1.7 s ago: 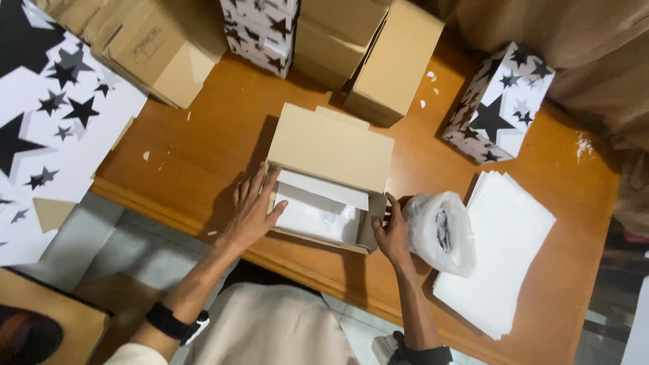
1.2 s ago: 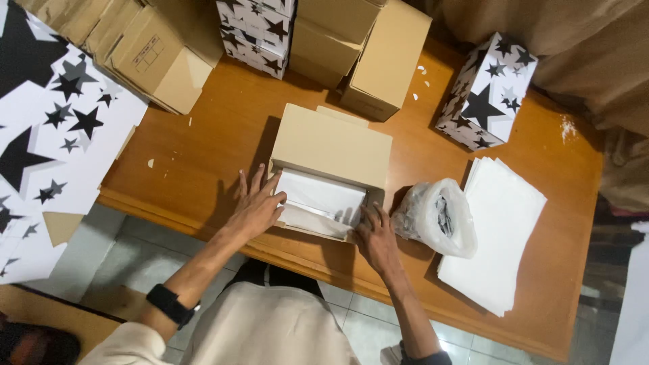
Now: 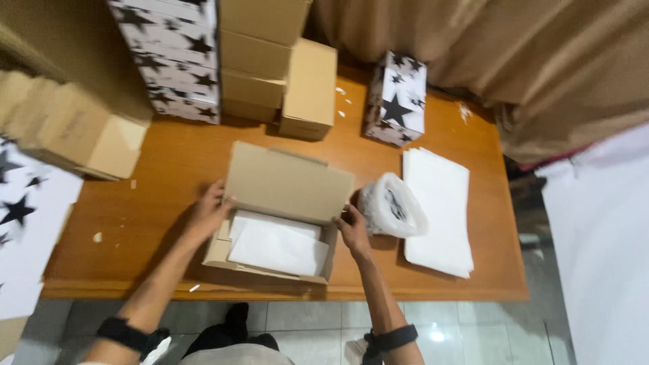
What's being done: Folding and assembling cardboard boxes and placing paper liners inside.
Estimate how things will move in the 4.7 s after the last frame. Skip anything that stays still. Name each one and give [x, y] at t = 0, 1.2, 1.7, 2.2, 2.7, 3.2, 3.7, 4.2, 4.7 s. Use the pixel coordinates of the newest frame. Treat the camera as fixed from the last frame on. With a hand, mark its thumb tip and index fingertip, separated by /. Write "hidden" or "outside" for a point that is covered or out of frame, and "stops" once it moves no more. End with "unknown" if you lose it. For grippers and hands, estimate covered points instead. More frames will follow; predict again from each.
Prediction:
brown cardboard shoe box: [281, 215] [273, 236] [268, 239] [272, 233] [278, 235] [280, 232] [280, 235] [277, 238] [286, 164]
left hand: [233, 197]/[223, 183] [234, 262]/[213, 226] [248, 268]/[227, 229] [249, 262]/[237, 234] [249, 258]/[231, 226] [263, 243]/[240, 204] [257, 241]/[239, 208] [233, 250]/[206, 239] [269, 199]/[229, 195]
right hand: [335, 219]/[336, 209] [311, 265]/[325, 234] [289, 272]/[306, 243] [298, 266]/[303, 252] [319, 253]/[333, 234] [306, 241]/[334, 220] [310, 243]/[333, 223] [328, 238]/[328, 228] [297, 207]/[318, 175]

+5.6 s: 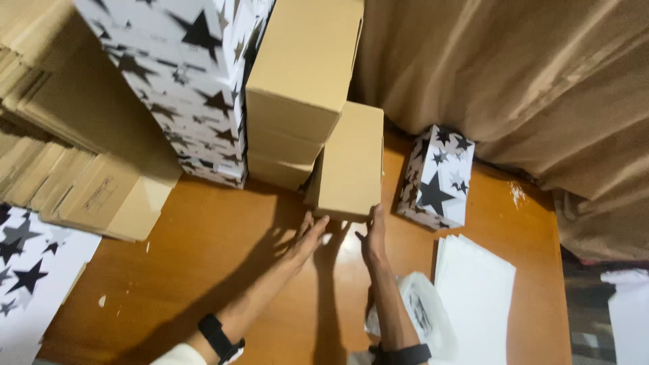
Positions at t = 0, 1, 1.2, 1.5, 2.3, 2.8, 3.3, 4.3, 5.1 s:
brown cardboard shoe box: [351, 162] [343, 141] stops
brown cardboard shoe box: [114, 200] [114, 200] [114, 200] [114, 200] [114, 200] [114, 200] [126, 188] [263, 337] [267, 357]
left hand: [326, 213]/[309, 202] [302, 260]/[295, 244] [295, 287]/[285, 269] [303, 315]/[293, 286] [264, 328]/[245, 308] [178, 310]/[162, 285] [139, 272]/[122, 254] [220, 326]/[185, 296] outside/[256, 355]
right hand: [384, 209]/[380, 205] [334, 237]/[338, 223] [374, 282]/[375, 268] [441, 336]/[440, 329] [311, 284]/[308, 273] [109, 231]/[120, 202] [84, 210]/[98, 169] [360, 328]/[364, 312] outside/[341, 364]

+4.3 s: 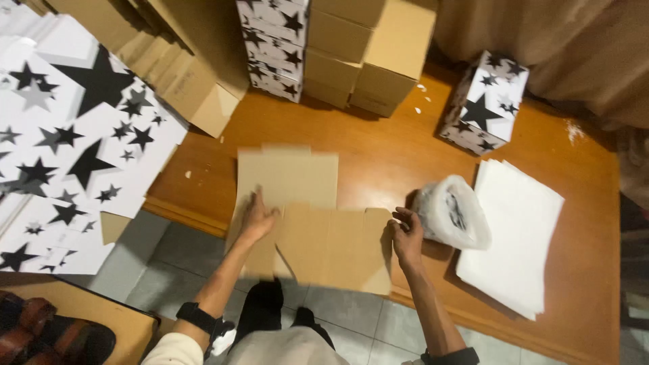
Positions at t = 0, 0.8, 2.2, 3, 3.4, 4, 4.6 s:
brown cardboard shoe box: [309, 223] [311, 246] [350, 191] [310, 181] [331, 174] [336, 174] [342, 179]
left hand: [276, 205]/[249, 181] [291, 255]/[302, 238] [338, 184]/[310, 151] [252, 148]/[250, 149] [263, 166]/[268, 154] [282, 132]/[279, 123] [293, 150]/[281, 139]
right hand: [393, 222]/[398, 210] [373, 264]/[373, 256] [369, 178]/[367, 150] [361, 164]/[382, 146] [357, 163]/[392, 168] [383, 190]/[383, 198] [378, 223]/[381, 204]

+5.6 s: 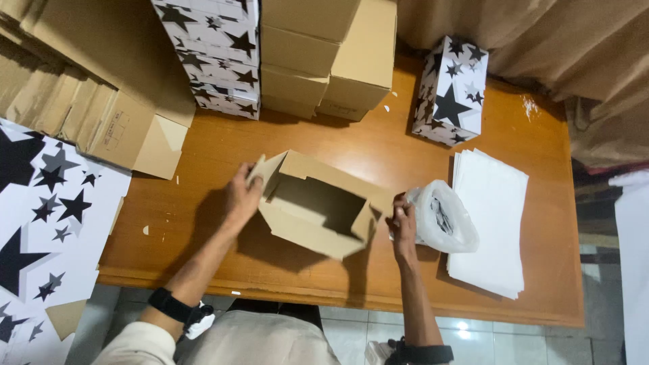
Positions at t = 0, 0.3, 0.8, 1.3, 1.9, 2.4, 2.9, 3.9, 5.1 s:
brown cardboard shoe box: [317, 205] [306, 225] [321, 221] [336, 194] [330, 192] [327, 193] [333, 208] [320, 211] [324, 208]
left hand: [261, 179]/[258, 171] [270, 167]/[266, 163] [299, 213]/[264, 175] [315, 284]/[334, 271] [303, 241]/[275, 207] [293, 226]/[278, 191] [296, 222]/[299, 202] [337, 227]/[333, 199] [313, 235]/[275, 188]
right hand: [395, 212]/[404, 201] [338, 254]/[353, 213] [369, 231]/[372, 202] [363, 233]/[378, 211] [321, 236]/[359, 208] [350, 204]/[354, 183] [325, 237]/[328, 210] [350, 241]/[357, 213] [357, 208]/[372, 193]

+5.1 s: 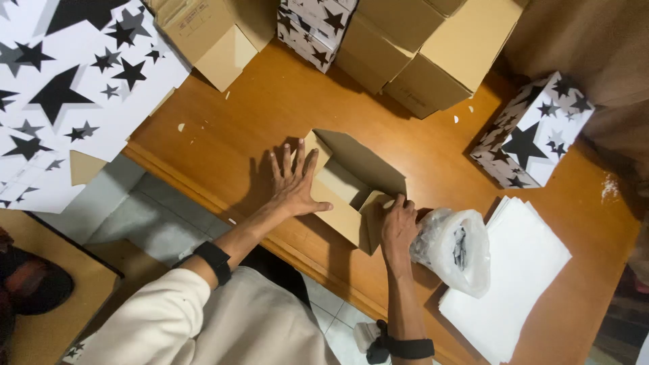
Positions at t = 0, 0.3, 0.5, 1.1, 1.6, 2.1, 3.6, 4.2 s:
brown cardboard shoe box: [350, 191] [351, 188] [352, 188] [344, 184] [346, 197] [335, 198] [334, 209] [322, 195]
left hand: [328, 210]/[313, 149] [327, 211]/[314, 148] [330, 205]/[314, 144] [316, 198]/[291, 142] [310, 172]/[291, 152] [275, 187]/[269, 178] [297, 232]/[302, 197] [273, 179]/[268, 171]
right hand: [381, 206]/[401, 199] [371, 206]/[400, 200] [373, 208]/[397, 196] [354, 209]/[358, 198] [379, 210]/[415, 208] [396, 250]/[406, 244] [335, 239]/[344, 225] [460, 276]/[469, 272]

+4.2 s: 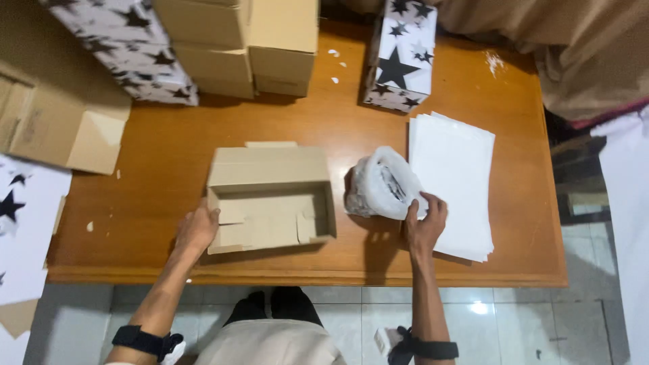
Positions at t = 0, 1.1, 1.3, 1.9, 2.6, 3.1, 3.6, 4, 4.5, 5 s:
brown cardboard shoe box: [272, 201] [273, 169] stops
white paper liner sheet: [453, 186] [446, 200] [450, 195] [470, 263] [294, 213] [273, 180] [292, 197] [285, 193] [293, 193] [293, 198]
left hand: [219, 211]/[212, 208] [400, 246]/[389, 241] [415, 244]/[397, 227] [451, 242]/[430, 225] [257, 187]/[246, 188] [267, 200]/[273, 190] [267, 204]/[284, 183] [280, 196]/[283, 172] [281, 188]/[281, 156] [272, 174]/[268, 167]
right hand: [416, 201]/[422, 193] [460, 247]/[465, 248] [481, 236]/[472, 243] [540, 266]/[506, 241] [328, 180]/[341, 160] [290, 185]/[286, 179] [292, 205]/[279, 177] [352, 166]/[349, 157] [398, 177]/[401, 161] [371, 169]/[369, 160]

